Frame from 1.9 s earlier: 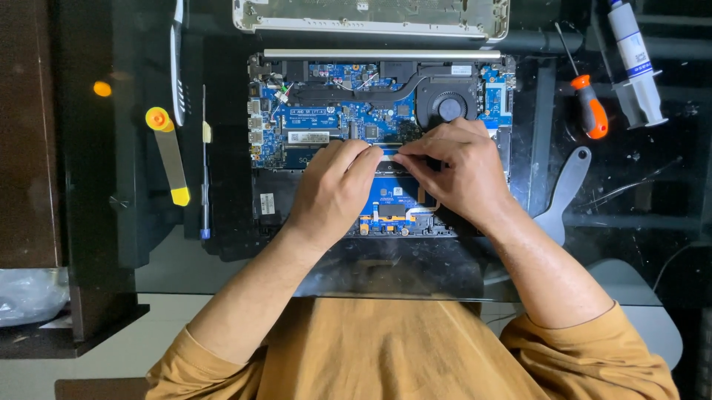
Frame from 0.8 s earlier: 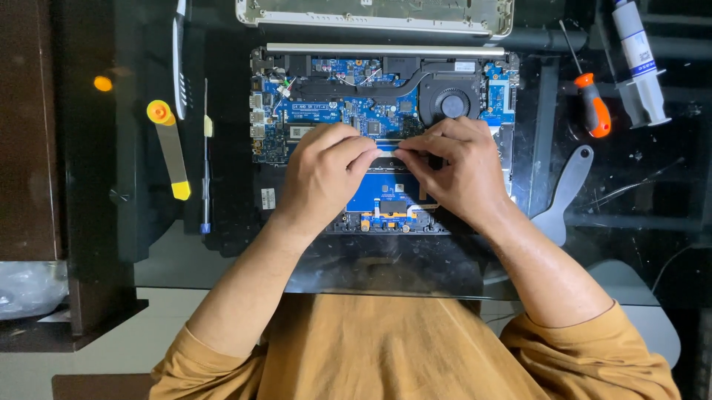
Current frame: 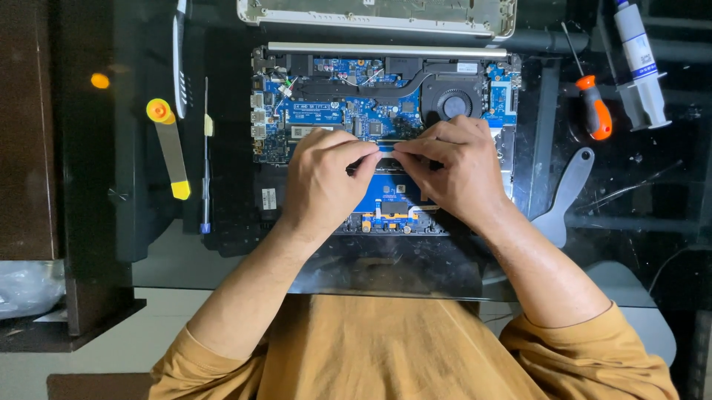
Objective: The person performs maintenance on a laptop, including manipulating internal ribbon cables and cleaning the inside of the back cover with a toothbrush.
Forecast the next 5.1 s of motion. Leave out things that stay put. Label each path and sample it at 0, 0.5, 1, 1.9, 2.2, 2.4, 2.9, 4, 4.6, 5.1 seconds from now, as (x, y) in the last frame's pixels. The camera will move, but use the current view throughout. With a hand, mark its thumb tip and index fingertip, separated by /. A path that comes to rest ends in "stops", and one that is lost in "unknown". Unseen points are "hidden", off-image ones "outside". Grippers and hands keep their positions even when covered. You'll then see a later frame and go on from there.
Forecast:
left hand: (374, 149)/(380, 150) (372, 152)/(383, 149) (374, 151)/(380, 155) (380, 148)/(376, 151) (380, 148)/(375, 149) (380, 149)/(377, 147) (375, 150)/(367, 139) (375, 148)/(380, 140) (362, 141)/(378, 139) (356, 152)/(391, 138)
right hand: (404, 150)/(400, 146) (408, 148)/(410, 144) (405, 149)/(402, 150) (407, 148)/(404, 133) (403, 147)/(401, 137) (403, 150)/(405, 136) (422, 158)/(442, 131) (401, 150)/(404, 138) (410, 147)/(411, 146) (508, 98)/(491, 87)

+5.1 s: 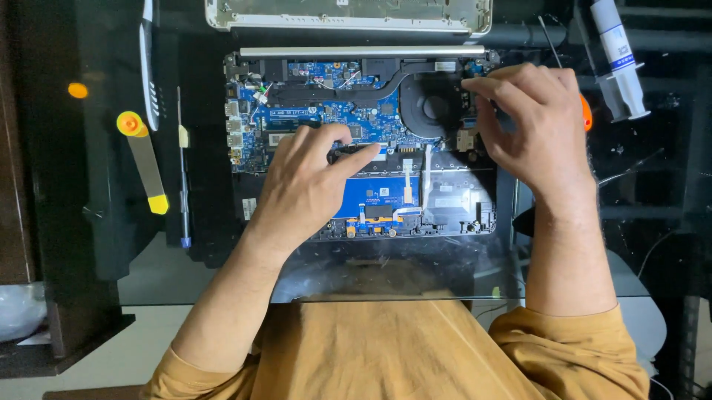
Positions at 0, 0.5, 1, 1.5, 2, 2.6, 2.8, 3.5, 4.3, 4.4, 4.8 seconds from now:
narrow white ribbon cable: (427, 181) (427, 181) (437, 195) (431, 192) (419, 189) (418, 187) (430, 174) (431, 159) stops
left hand: (336, 158)/(370, 143) (382, 170)/(385, 157) (418, 209)/(414, 190) (429, 210)/(436, 202) (415, 199)/(422, 190) (413, 197)/(421, 189) (419, 185)/(426, 180) (422, 158)/(431, 152) (429, 158)/(434, 153) (429, 159)/(434, 151) (422, 163)/(430, 153)
right hand: (485, 98)/(467, 88) (438, 157)/(435, 136) (433, 174)/(430, 168) (429, 179)/(426, 182) (430, 150)/(437, 130) (434, 136)/(441, 124) (455, 118)/(462, 108) (462, 111)/(475, 108) (459, 116)/(473, 111) stops

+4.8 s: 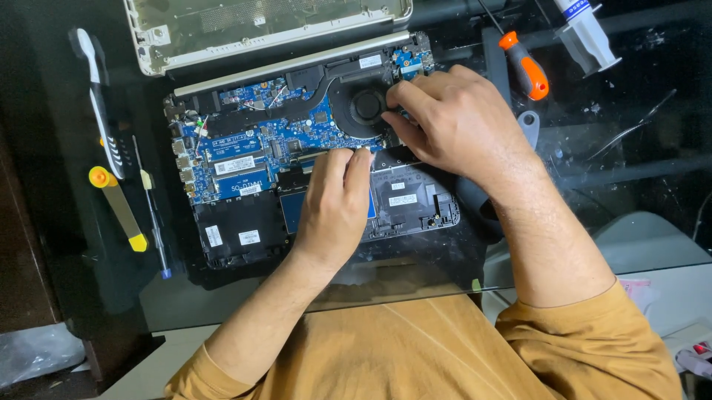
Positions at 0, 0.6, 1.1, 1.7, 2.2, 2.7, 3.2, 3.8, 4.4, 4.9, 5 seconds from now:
narrow white ribbon cable: (372, 163) (374, 165) hidden hidden hidden (372, 157) (368, 177) stops
left hand: (366, 164)/(368, 154) (364, 164)/(368, 154) (359, 163)/(366, 151) (356, 160)/(366, 148) (360, 161)/(367, 148) (370, 156)/(370, 149) (354, 168)/(360, 160) (358, 174)/(351, 163) (354, 167)/(353, 153) (351, 161)/(363, 145) (354, 159)/(362, 142)
right hand: (389, 113)/(400, 103) (388, 116)/(398, 106) (380, 143)/(386, 128) (379, 156)/(390, 133) (379, 156)/(389, 134) (375, 151)/(382, 141) (379, 152)/(383, 142) (373, 150)/(378, 139) (373, 148)/(373, 136) (381, 150)/(400, 137) (381, 150)/(400, 138)

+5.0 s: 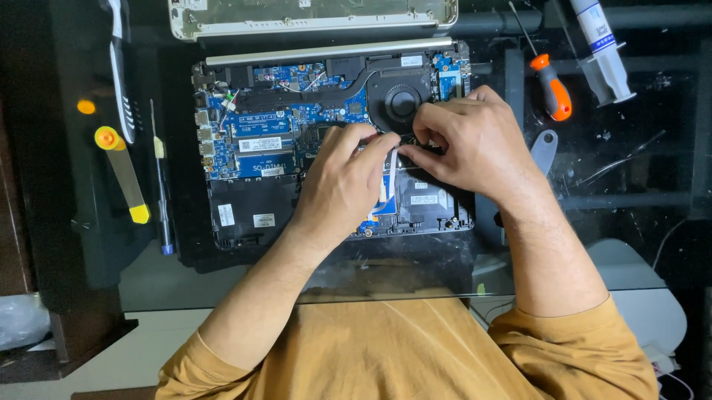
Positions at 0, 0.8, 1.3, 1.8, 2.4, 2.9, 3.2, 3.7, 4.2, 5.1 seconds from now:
left hand: (382, 154)/(394, 138) (394, 142)/(387, 127) (395, 143)/(390, 130) (388, 144)/(390, 130) (397, 142)/(394, 152) (392, 144)/(388, 161) (389, 138)/(386, 148) (361, 159)/(351, 153) (307, 230)/(301, 218) (313, 224)/(309, 220)
right hand: (407, 149)/(430, 139) (407, 153)/(430, 141) (413, 153)/(437, 138) (418, 144)/(436, 135) (420, 138)/(440, 131) (424, 135)/(444, 130) (427, 130)/(445, 123) (415, 167)/(419, 141) (375, 273)/(378, 190) (371, 250)/(387, 171)

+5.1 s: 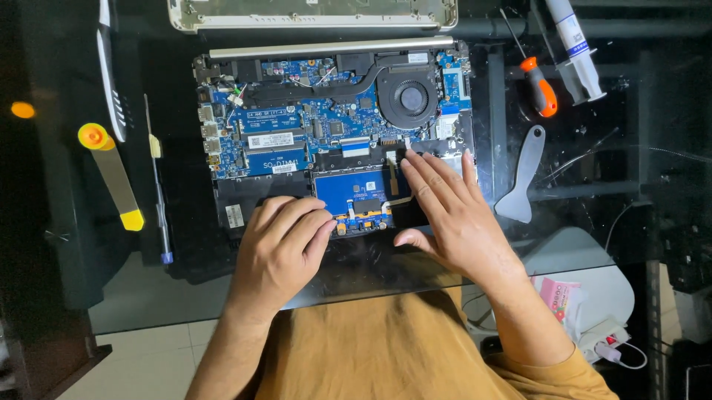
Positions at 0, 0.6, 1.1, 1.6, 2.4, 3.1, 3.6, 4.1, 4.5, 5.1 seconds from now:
left hand: (332, 219)/(329, 215) (363, 190)/(379, 176) (380, 156)/(398, 145) (378, 158)/(399, 147) (379, 155)/(401, 144) (365, 149)/(397, 139) (366, 146)/(394, 134) (419, 153)/(458, 124) (418, 142)/(439, 127) (426, 149)/(456, 129)
right hand: (391, 242)/(404, 163) (393, 235)/(407, 171) (388, 235)/(406, 171) (393, 236)/(408, 176) (436, 198)/(444, 179) (461, 122)/(461, 104) (455, 128)/(458, 124) (457, 153)/(460, 135) (461, 145)/(460, 130) (468, 118)/(468, 110)

